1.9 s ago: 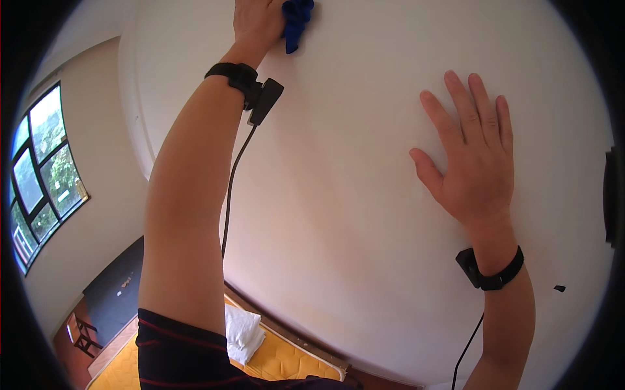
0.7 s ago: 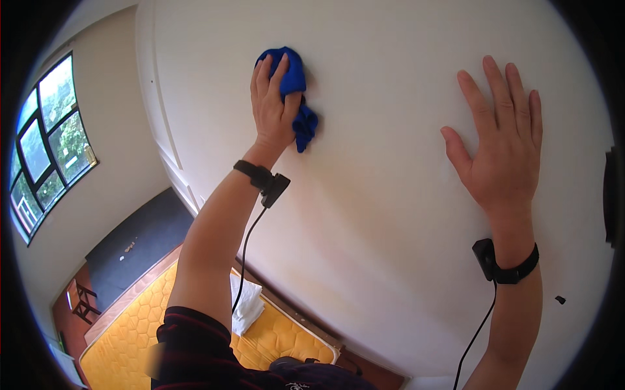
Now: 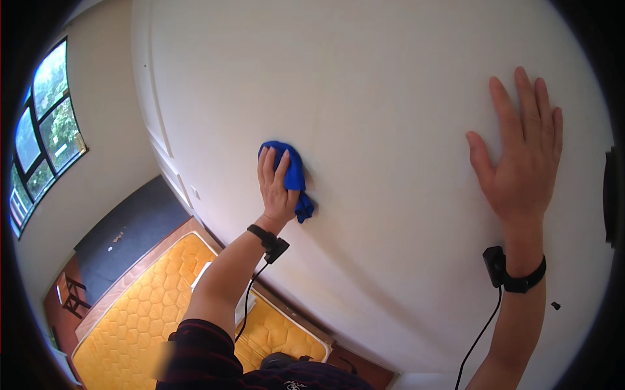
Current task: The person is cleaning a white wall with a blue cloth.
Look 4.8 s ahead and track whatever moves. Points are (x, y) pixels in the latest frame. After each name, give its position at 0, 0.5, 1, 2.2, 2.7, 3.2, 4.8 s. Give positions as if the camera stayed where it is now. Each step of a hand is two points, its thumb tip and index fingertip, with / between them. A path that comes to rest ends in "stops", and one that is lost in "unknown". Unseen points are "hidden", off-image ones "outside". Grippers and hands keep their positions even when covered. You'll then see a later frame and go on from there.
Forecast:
blue cloth: (292, 175) (287, 204) (296, 11) (250, 86) (242, 157) (242, 193) (220, 126)
left hand: (295, 177)/(286, 152) (290, 204)/(279, 182) outside (252, 82)/(255, 64) (239, 147)/(228, 136) (233, 181)/(238, 183) (217, 109)/(216, 107)

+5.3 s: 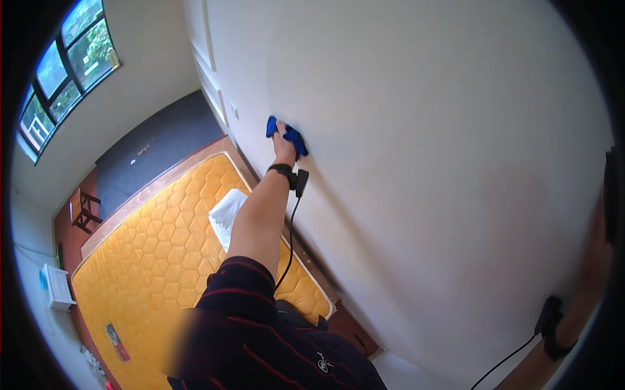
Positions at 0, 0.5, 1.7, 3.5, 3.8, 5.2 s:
blue cloth: (286, 134) (341, 105) (526, 178) hidden (450, 205) (414, 220)
left hand: (278, 120)/(287, 124) (330, 90)/(330, 85) (534, 184)/(547, 134) unknown

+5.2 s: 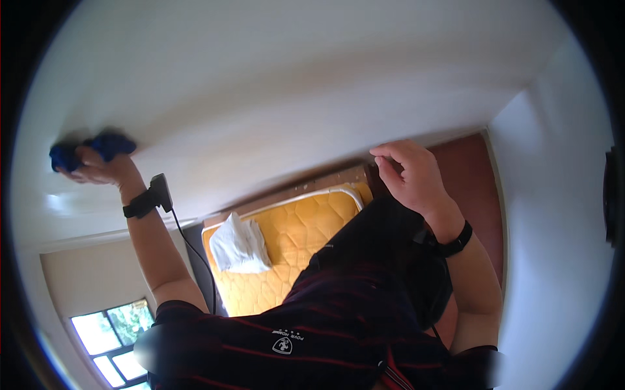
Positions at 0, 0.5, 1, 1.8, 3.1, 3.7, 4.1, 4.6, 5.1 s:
blue cloth: (93, 150) (133, 173) (138, 172) (118, 188) (243, 187) (225, 192) (252, 192) (140, 171) (117, 159)
left hand: (89, 137)/(70, 147) (132, 170)/(115, 174) (143, 172)/(126, 170) (116, 182)/(102, 185) (233, 187)/(239, 178) (216, 190)/(218, 182) (268, 167)/(271, 157) (142, 169)/(127, 170) (118, 160)/(100, 156)
right hand: (381, 159)/(378, 154) (270, 188)/(257, 181) (109, 118)/(81, 124) (127, 122)/(95, 129) (145, 118)/(122, 119) (151, 153)/(133, 144) (170, 119)/(151, 112) (150, 135)/(122, 137) (154, 133)/(125, 137)

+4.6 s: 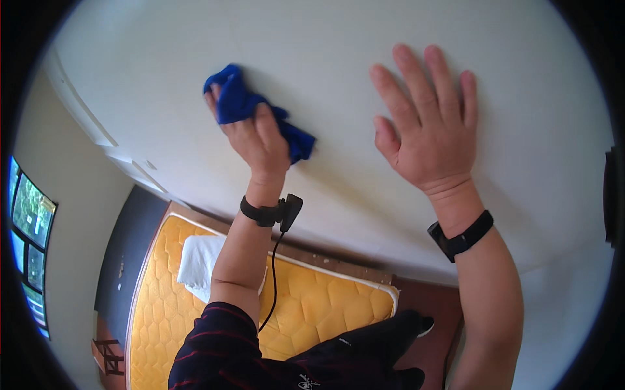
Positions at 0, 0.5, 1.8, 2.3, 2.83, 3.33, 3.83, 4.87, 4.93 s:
blue cloth: (253, 108) (292, 61) (308, 162) (307, 200) (267, 209) (278, 37) (372, 102) (352, 230) (348, 231)
left hand: (260, 110)/(238, 85) (291, 65)/(279, 23) (314, 167)/(298, 136) (316, 201)/(292, 182) (283, 197)/(289, 192) (285, 22)/outside (393, 125)/(399, 86) (356, 239)/(371, 238) (353, 239)/(368, 239)
right hand: (389, 115)/(375, 68) (384, 116)/(371, 71) (461, 126)/(469, 82) (463, 125)/(476, 80) (463, 135)/(473, 86) (462, 129)/(468, 84) (460, 130)/(470, 85) (453, 127)/(469, 87) (453, 123)/(470, 84)

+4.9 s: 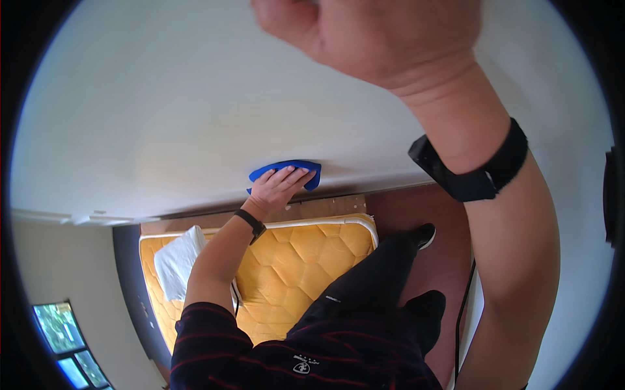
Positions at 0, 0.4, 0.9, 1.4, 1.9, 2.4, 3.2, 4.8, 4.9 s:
blue cloth: (286, 174) (254, 163) hidden hidden hidden hidden hidden (322, 164) (314, 153)
left hand: (296, 180)/(312, 173) (262, 173)/(272, 164) unknown

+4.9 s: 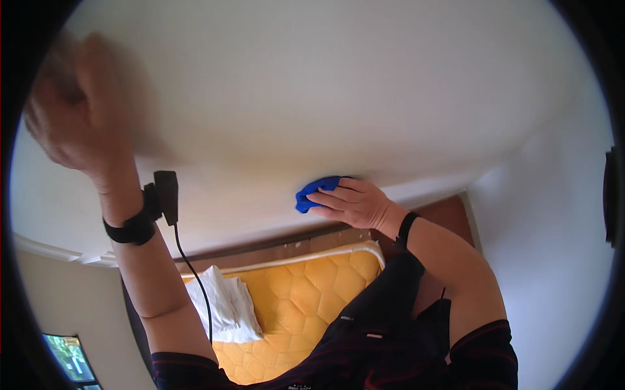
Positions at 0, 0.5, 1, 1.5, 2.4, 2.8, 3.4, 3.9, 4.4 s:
blue cloth: (318, 192) hidden outside (340, 44) (358, 199) (367, 187) hidden outside (415, 98)

